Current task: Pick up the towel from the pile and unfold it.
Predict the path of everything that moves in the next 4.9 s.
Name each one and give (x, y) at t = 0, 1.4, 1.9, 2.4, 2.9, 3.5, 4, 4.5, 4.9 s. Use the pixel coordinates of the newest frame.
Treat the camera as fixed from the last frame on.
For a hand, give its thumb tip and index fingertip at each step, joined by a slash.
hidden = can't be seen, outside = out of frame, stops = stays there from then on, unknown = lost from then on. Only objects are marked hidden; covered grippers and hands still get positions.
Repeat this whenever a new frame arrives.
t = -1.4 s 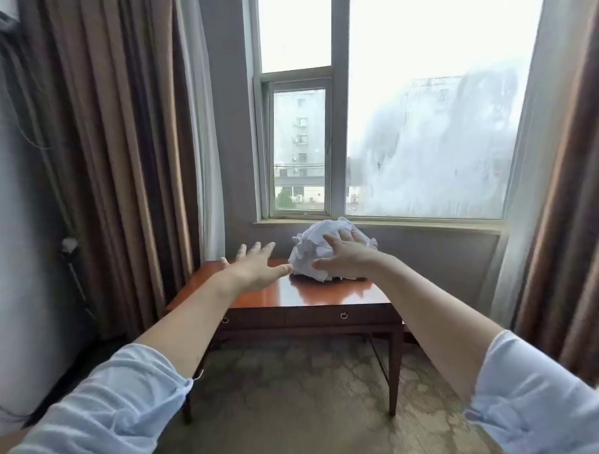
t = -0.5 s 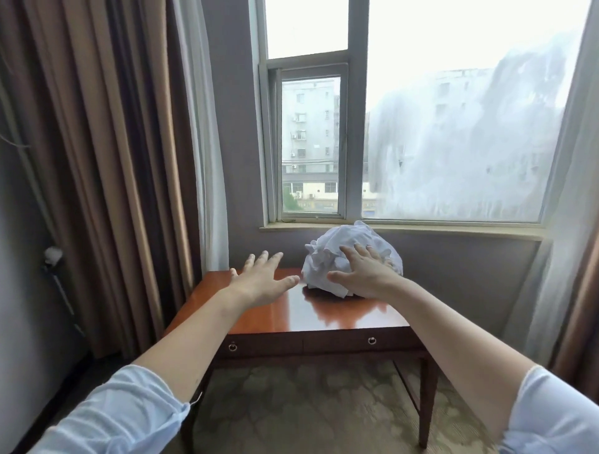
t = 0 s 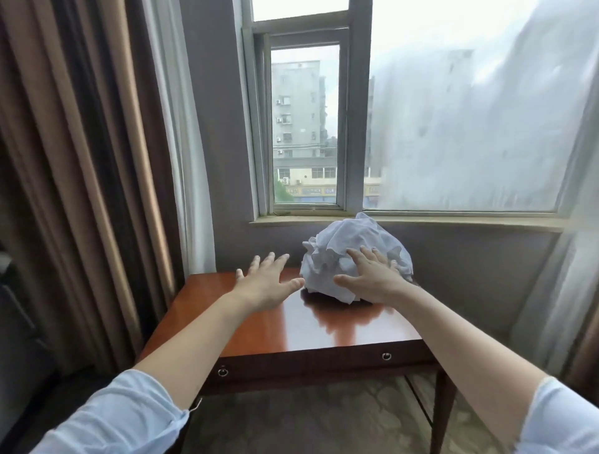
large bunch of white towels: (344, 243) (344, 243) (344, 243) (344, 243) (355, 252) (318, 252) (247, 274) (232, 313) (242, 332)
left hand: (301, 277)/(285, 251) (335, 224)/(330, 215) (346, 223)/(337, 216) (349, 233)/(336, 226) (345, 230)/(342, 223) (308, 217)/(299, 211) (232, 231)/(223, 224) (211, 259)/(209, 253) (230, 273)/(213, 266)
right hand: (336, 275)/(346, 246) (359, 223)/(367, 213) (363, 224)/(371, 216) (361, 231)/(370, 227) (365, 231)/(366, 221) (328, 216)/(326, 205) (254, 228)/(252, 215) (233, 257)/(230, 251) (237, 273)/(243, 267)

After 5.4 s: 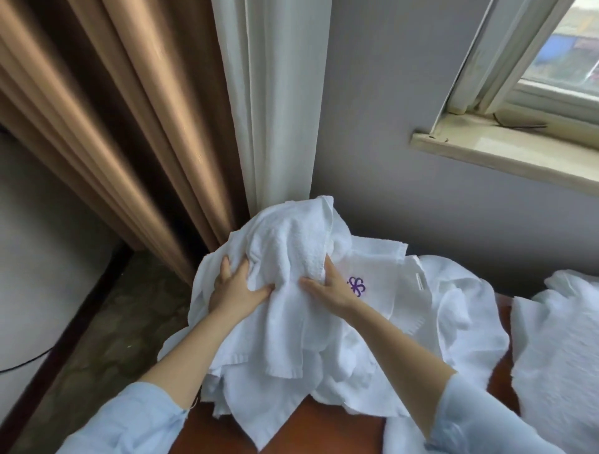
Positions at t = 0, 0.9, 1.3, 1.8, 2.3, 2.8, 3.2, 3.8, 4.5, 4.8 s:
large bunch of white towels: (285, 309) (270, 262) stops
small bunch of white towels: hidden hidden outside outside outside outside outside outside (581, 361) (320, 298)
left hand: (281, 270)/(257, 248) (388, 357)/(370, 308) outside/(591, 355) outside outside outside outside outside (544, 306)/(586, 322) (260, 243)/(267, 233)
right hand: (302, 280)/(309, 248) (420, 371)/(433, 318) outside outside outside outside outside outside outside/(585, 332) (332, 260)/(300, 279)

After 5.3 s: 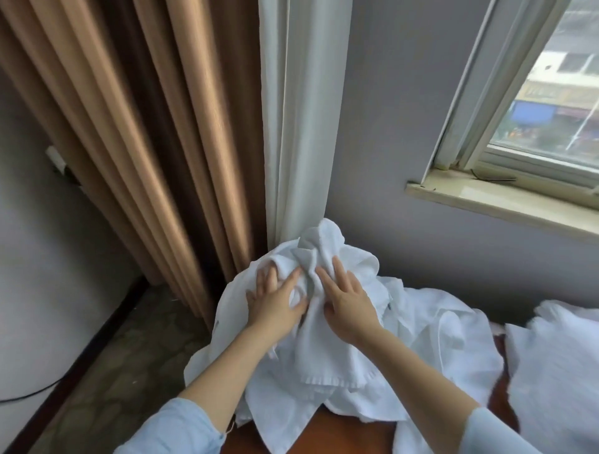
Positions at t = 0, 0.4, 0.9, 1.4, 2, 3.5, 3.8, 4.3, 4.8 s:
small bunch of white towels: (314, 304) (320, 306) (321, 293) stops
bunch of white towels with blue flower: hidden hidden hidden outside outside outside outside outside (433, 349)
left hand: (309, 295)/(299, 263) (314, 295)/(303, 265) (326, 300)/(316, 278) (475, 371)/(455, 330) outside outside outside outside (432, 296)/(447, 292)
right hand: (332, 301)/(316, 266) (331, 295)/(316, 266) (349, 321)/(343, 287) (513, 395)/(506, 349) outside outside outside outside (485, 321)/(506, 283)

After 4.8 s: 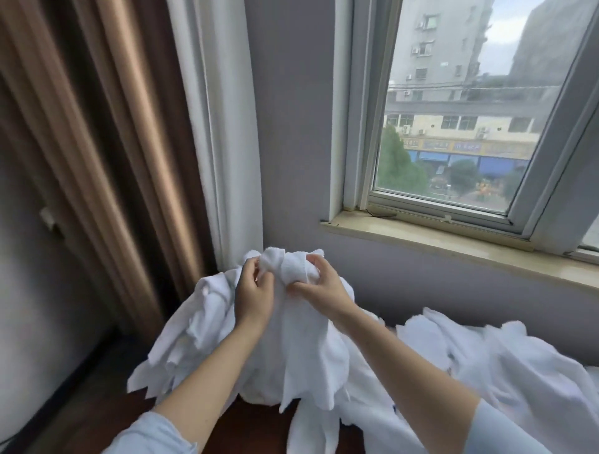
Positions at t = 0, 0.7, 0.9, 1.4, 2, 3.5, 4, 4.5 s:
bunch of white towels with blue flower: (299, 328) (236, 313) (243, 323) (247, 320) stops
bunch of fluffy white towels: hidden hidden hidden hidden (509, 393) (510, 386) (509, 364) (366, 328)
left hand: (266, 276)/(270, 271) (219, 288)/(214, 260) (227, 300)/(222, 278) (224, 298)/(223, 279) (338, 345)/(326, 306) (483, 366)/(474, 364) (483, 317)/(470, 310) (343, 280)/(330, 268)
right hand: (291, 286)/(300, 263) (230, 292)/(231, 262) (239, 305)/(227, 277) (241, 311)/(236, 280) (357, 352)/(364, 314) (529, 381)/(526, 348) (523, 341)/(523, 322) (380, 301)/(378, 279)

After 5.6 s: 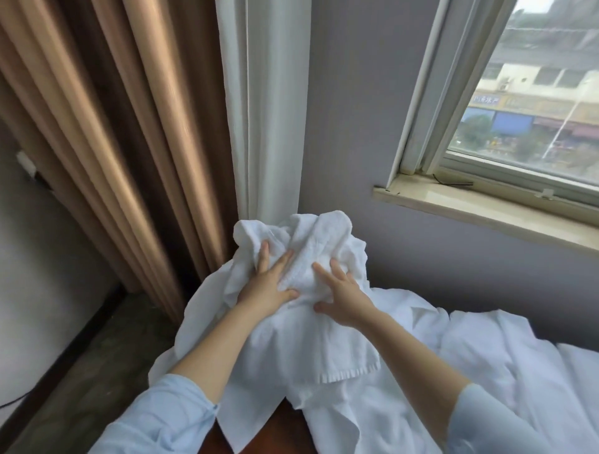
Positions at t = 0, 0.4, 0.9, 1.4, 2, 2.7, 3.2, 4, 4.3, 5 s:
bunch of fluffy white towels: (304, 295) (305, 281) stops
single white towel: hidden hidden (541, 409) (541, 409) (521, 402) (589, 443) outside outside outside outside
left hand: (298, 292)/(290, 246) (300, 285)/(293, 241) (371, 317)/(350, 264) (526, 395)/(491, 339) (512, 384)/(485, 348) (562, 374)/(548, 388) outside outside outside outside
right hand: (315, 306)/(315, 261) (315, 295)/(316, 255) (402, 345)/(408, 299) (563, 412)/(572, 365) (532, 396)/(545, 364) outside/(582, 343) outside outside outside outside

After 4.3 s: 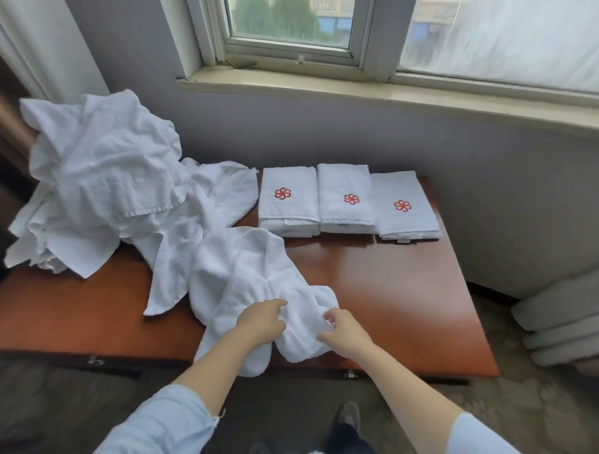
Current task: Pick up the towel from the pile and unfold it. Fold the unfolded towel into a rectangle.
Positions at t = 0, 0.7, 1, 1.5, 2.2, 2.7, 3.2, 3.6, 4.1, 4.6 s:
single white towel: (257, 290) (289, 284) (297, 284) (326, 295) (331, 297) (331, 297) (331, 297) (325, 297) (281, 291) (269, 274)
left hand: (281, 317)/(287, 296) (349, 252)/(344, 258) (360, 218)/(357, 224) (390, 259)/(391, 240) (373, 325)/(379, 307) (323, 291)/(330, 278) (229, 304)/(224, 290) (226, 310)/(218, 308) (203, 222)/(206, 210) (187, 227)/(188, 234)
right hand: (320, 335)/(321, 318) (365, 237)/(365, 236) (353, 264)/(358, 258) (421, 263)/(426, 258) (426, 337)/(406, 300) (354, 300)/(342, 276) (273, 286)/(259, 270) (264, 298)/(258, 290) (217, 227)/(218, 224) (214, 188)/(219, 192)

